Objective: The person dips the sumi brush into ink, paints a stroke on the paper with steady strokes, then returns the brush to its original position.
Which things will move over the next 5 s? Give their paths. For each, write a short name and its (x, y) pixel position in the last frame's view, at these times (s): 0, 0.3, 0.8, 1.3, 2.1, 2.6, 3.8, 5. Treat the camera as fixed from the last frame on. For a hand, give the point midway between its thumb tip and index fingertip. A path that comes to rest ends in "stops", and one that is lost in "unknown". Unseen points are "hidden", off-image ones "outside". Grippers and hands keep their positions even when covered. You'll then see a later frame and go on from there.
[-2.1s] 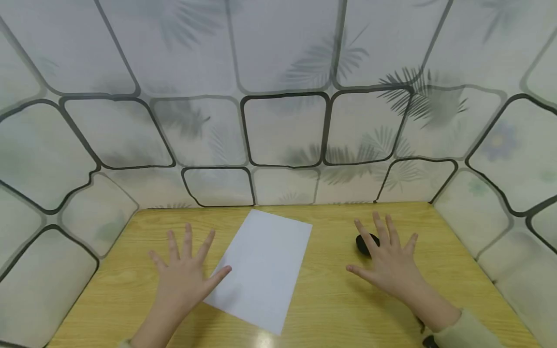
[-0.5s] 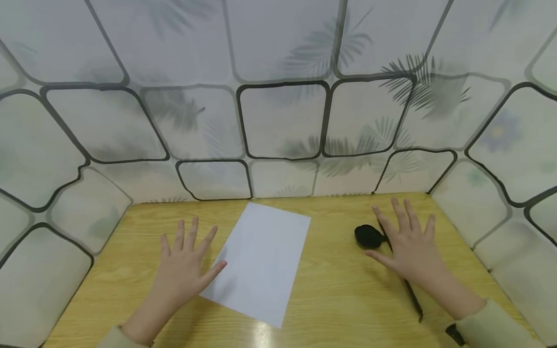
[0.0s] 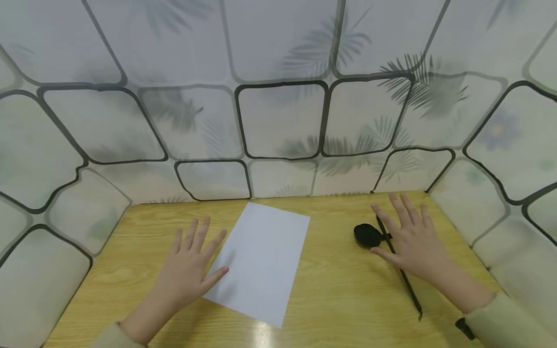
left hand: (227, 249) (233, 256) (240, 263) (242, 271) (241, 280) (237, 281) (239, 282) (248, 286)
right hand: (370, 226) (372, 230) (382, 238) (390, 250) (396, 262) stops

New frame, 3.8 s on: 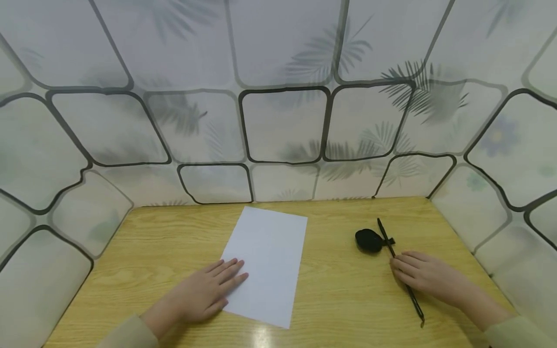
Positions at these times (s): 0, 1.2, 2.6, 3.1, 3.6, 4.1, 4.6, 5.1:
white sheet of paper: (265, 264) (269, 263) (275, 263) (277, 264) (279, 264) (282, 263) stops
dark sumi brush: (401, 269) (400, 268) (400, 262) (401, 259) (398, 254) (396, 249) stops
left hand: (240, 285) (249, 290) (255, 290) (260, 292) (264, 293) unknown
right hand: (401, 272) (398, 271) (398, 264) (399, 260) (397, 254) (394, 246) (389, 241) (391, 236)

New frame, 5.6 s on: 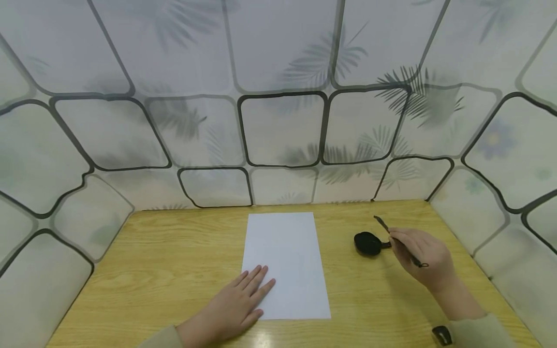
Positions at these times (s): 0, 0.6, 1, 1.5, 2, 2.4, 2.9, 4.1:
dark sumi brush: (399, 243) (409, 234) (405, 232) (406, 229) (405, 227) (407, 226) (410, 225) (424, 226)
right hand: (392, 235) (399, 229) (397, 230) (397, 227) (399, 226) (401, 227) (405, 225) (421, 223)

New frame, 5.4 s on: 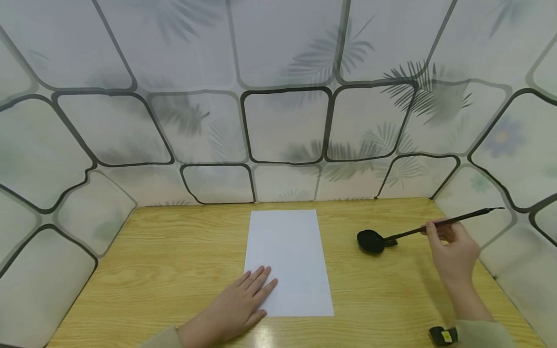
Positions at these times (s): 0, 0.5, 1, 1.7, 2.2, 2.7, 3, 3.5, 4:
dark sumi brush: (434, 225) (445, 226) (439, 228) (438, 225) (443, 228) (438, 225) (439, 226) (446, 223) (440, 225)

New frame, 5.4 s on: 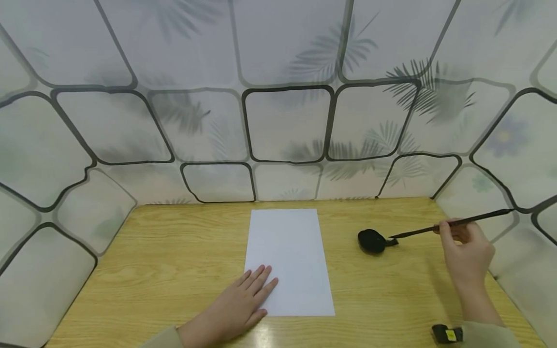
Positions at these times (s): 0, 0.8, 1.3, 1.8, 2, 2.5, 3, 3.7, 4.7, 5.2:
dark sumi brush: (449, 224) (437, 214) (422, 208) (406, 202) (400, 201) (385, 200) (370, 202) (348, 205) (322, 214) (313, 217)
right hand: (443, 222) (429, 212) (415, 205) (400, 199) (395, 198) (380, 197) (365, 198) (344, 201) (320, 211) (309, 216)

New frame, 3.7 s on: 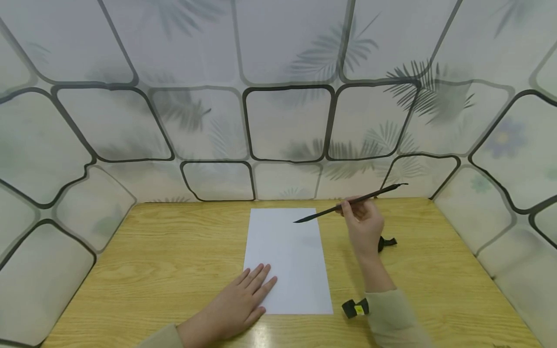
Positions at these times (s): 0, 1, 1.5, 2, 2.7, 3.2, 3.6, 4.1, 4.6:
dark sumi brush: (347, 204) (322, 214) (312, 216) (305, 220) (296, 224) (294, 225) stops
right hand: (344, 201) (319, 211) (309, 215) (300, 219) (291, 223) (289, 224) stops

